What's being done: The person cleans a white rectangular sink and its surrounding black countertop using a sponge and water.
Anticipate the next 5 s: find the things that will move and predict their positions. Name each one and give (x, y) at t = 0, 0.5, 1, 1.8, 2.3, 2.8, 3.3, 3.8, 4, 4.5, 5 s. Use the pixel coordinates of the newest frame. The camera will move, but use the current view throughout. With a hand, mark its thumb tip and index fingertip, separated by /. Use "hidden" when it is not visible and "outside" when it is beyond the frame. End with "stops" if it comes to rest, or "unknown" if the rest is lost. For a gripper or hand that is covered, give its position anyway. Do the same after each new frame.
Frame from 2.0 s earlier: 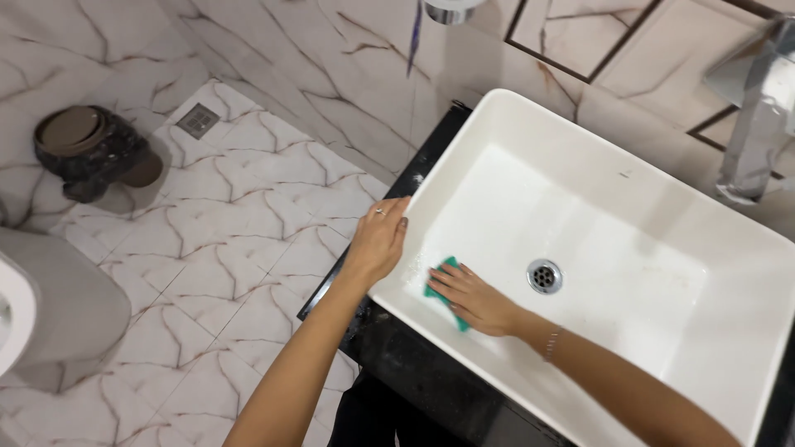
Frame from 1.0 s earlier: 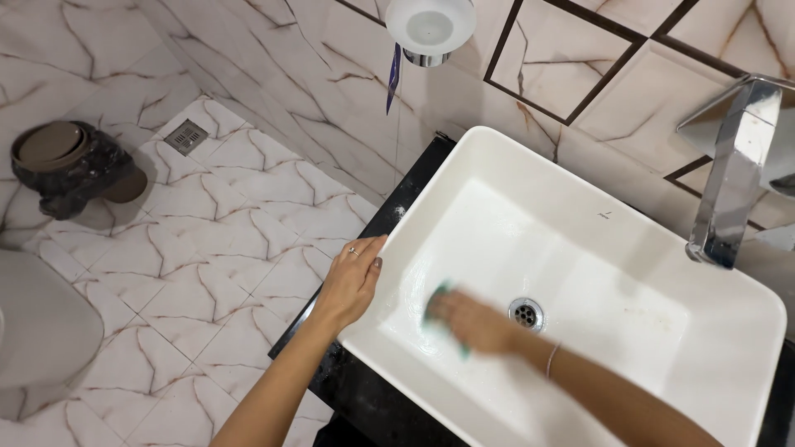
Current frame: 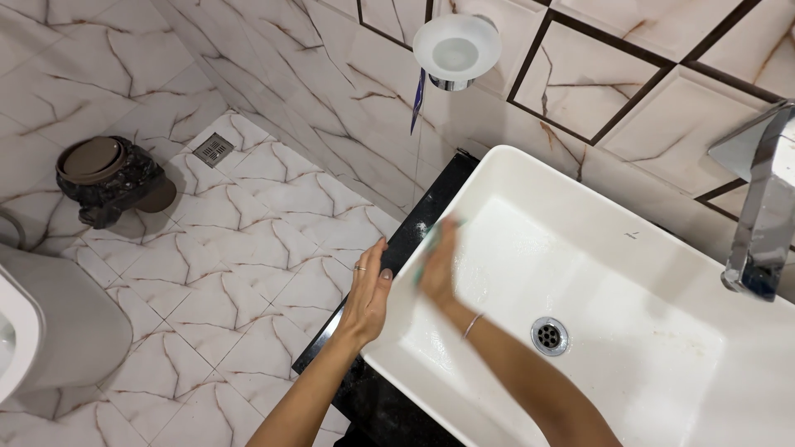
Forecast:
green scrub sponge: (427, 255) (455, 209) (449, 239) (411, 350) (403, 345) (453, 341) (450, 348) (469, 321) (483, 312) (447, 301) (458, 336)
left hand: (384, 270)/(381, 239) (389, 276)/(400, 257) (392, 271)/(405, 251) (394, 268)/(411, 250) (394, 271)/(409, 250) (387, 269)/(403, 249) stops
right hand: (435, 244)/(451, 216) (457, 200)/(474, 178) (439, 249)/(454, 227) (406, 338)/(428, 368) (404, 341)/(409, 325) (447, 362)/(429, 338) (447, 364)/(429, 340) (460, 307)/(473, 313) (478, 304)/(482, 306) (439, 297)/(439, 266) (448, 350)/(431, 324)

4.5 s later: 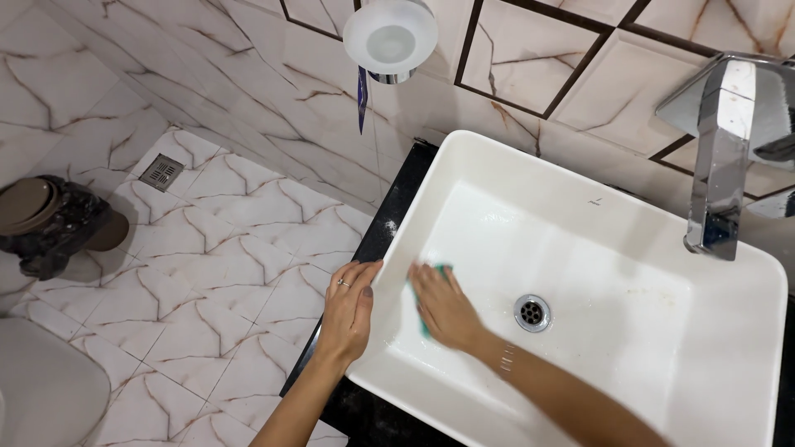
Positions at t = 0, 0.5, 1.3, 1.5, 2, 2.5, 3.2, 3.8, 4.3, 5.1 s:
green scrub sponge: (431, 298) (447, 331) (524, 190) (610, 238) (473, 178) (516, 175) (471, 182) (463, 191) stops
left hand: (364, 288)/(378, 265) (363, 289)/(377, 264) (366, 285)/(379, 260) (369, 286)/(380, 259) (405, 233)/(399, 234) (396, 227)/(390, 230) (403, 236)/(395, 240) stops
right hand: (423, 296)/(418, 264) (440, 347)/(419, 324) (524, 192)/(521, 165) (605, 238)/(613, 212) (479, 183)/(465, 153) (522, 172)/(527, 145) (468, 191)/(459, 158) (471, 194)/(458, 177) (459, 191)/(454, 184) (471, 199)/(466, 195)

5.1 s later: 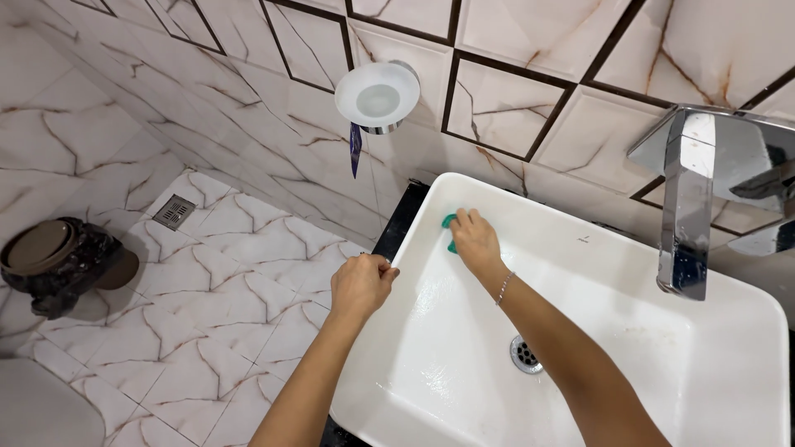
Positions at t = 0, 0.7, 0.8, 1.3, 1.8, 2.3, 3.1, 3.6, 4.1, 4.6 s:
green scrub sponge: (453, 232) (409, 269) (406, 297) (416, 303) (616, 260) (467, 274) (513, 418) (506, 419) (464, 434) (560, 419)
left hand: (396, 275)/(389, 278) (395, 274)/(388, 279) (396, 271)/(388, 277) (393, 276)/(386, 278) (394, 278)/(386, 285) (393, 277)/(383, 283) (397, 274)/(387, 284) (398, 276)/(387, 285) (400, 271)/(387, 276) (402, 277)/(405, 256)
right hand: (465, 238)/(460, 234) (418, 260)/(417, 250) (413, 277)/(414, 269) (423, 301)/(418, 291) (624, 279)/(598, 253) (455, 280)/(452, 248) outside/(480, 409) (496, 443)/(469, 405) (451, 442)/(433, 409) (549, 418)/(549, 375)

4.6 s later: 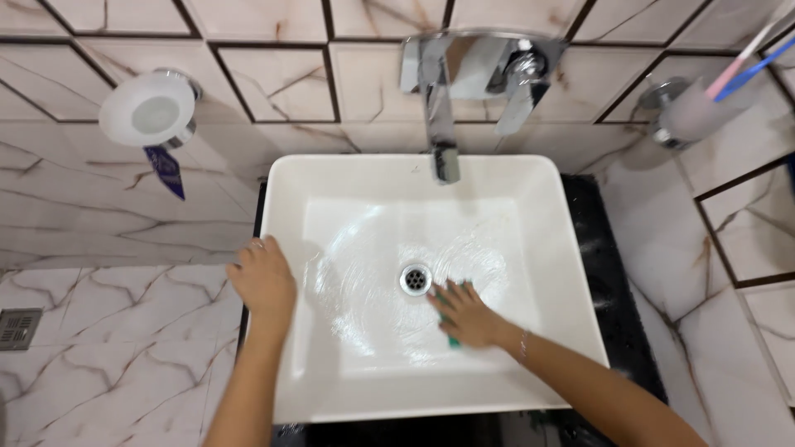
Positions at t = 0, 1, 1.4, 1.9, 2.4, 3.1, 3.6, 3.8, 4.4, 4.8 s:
green scrub sponge: (451, 317) (460, 257) (459, 251) (470, 274) (460, 241) (529, 268) (492, 379) (460, 364) (421, 212) (418, 204)
chrome faucet lever handle: (522, 106) (522, 106) (522, 106) (522, 106) (522, 106) (522, 106) (522, 106) (522, 106) (517, 86) (514, 93)
left hand: (271, 265)/(268, 246) (372, 278)/(365, 260) (374, 275)/(366, 259) (362, 270)/(359, 257) (357, 283)/(351, 270) (400, 297)/(396, 282) (408, 306)/(406, 291) (402, 248)/(404, 233) (530, 131)/(498, 95) (523, 116)/(496, 112)
right hand: (444, 320)/(433, 289) (451, 251)/(464, 255) (443, 257)/(446, 231) (455, 284)/(447, 254) (449, 244)/(447, 219) (508, 303)/(505, 266) (471, 384)/(488, 391) (443, 362)/(454, 375) (430, 197)/(429, 207) (429, 176)/(420, 180)

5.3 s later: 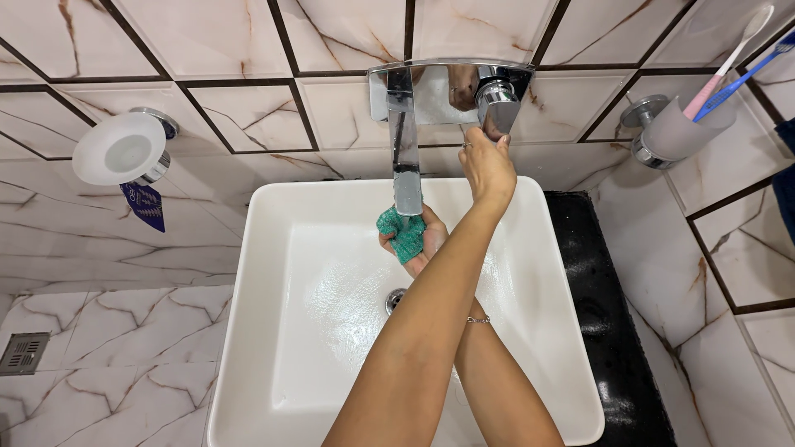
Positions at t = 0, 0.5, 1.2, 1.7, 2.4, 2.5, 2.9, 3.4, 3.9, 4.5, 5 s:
green scrub sponge: (401, 232) (399, 244) (517, 351) (440, 287) (404, 353) (399, 363) (377, 404) (439, 362) (369, 364) (365, 274) (327, 301)
left hand: (508, 139)/(486, 137) (503, 145)/(484, 136) (423, 314)/(418, 285) (328, 367)/(323, 340) (355, 372)/(355, 350) (358, 378)/(358, 356) (320, 398)/(325, 377) (251, 399)/(259, 383) (250, 400)/(258, 387) (255, 398)/(260, 380) (261, 393)/(266, 376)
right hand: (414, 200)/(404, 209) (399, 244)/(397, 230) (500, 350)/(518, 359) (449, 315)/(424, 291) (452, 410)/(482, 421) (512, 402)/(536, 414) (359, 409)/(363, 396) (442, 377)/(424, 343) (362, 384)/(341, 357) (351, 282)/(349, 254) (323, 325)/(311, 300)

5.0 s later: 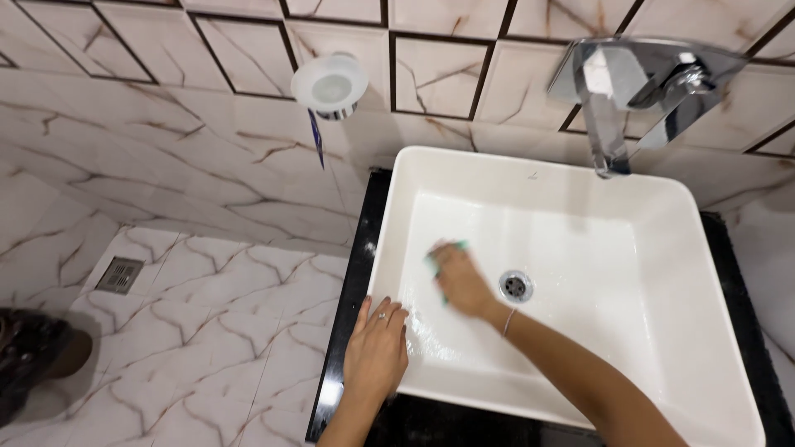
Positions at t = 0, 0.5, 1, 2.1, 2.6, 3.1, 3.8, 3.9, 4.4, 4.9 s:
green scrub sponge: (445, 266) (421, 330) (643, 401) (657, 315) (655, 310) (656, 284) (622, 240) (600, 246) (530, 227) (585, 246)
left hand: (398, 328)/(403, 315) (399, 329)/(405, 317) (394, 333)/(399, 323) (585, 368)/(579, 357) (558, 357)/(551, 350) (553, 355)/(546, 347) (534, 346)/(526, 335) (527, 335)/(520, 324) (519, 274)/(514, 263) (600, 157)/(583, 164)
right hand: (438, 287)/(428, 263) (418, 343)/(404, 317) (627, 396)/(642, 403) (660, 346)/(642, 311) (654, 322)/(656, 304) (645, 311)/(638, 285) (606, 256)/(617, 227) (589, 253)/(611, 229) (527, 234)/(531, 207) (571, 255)/(582, 230)

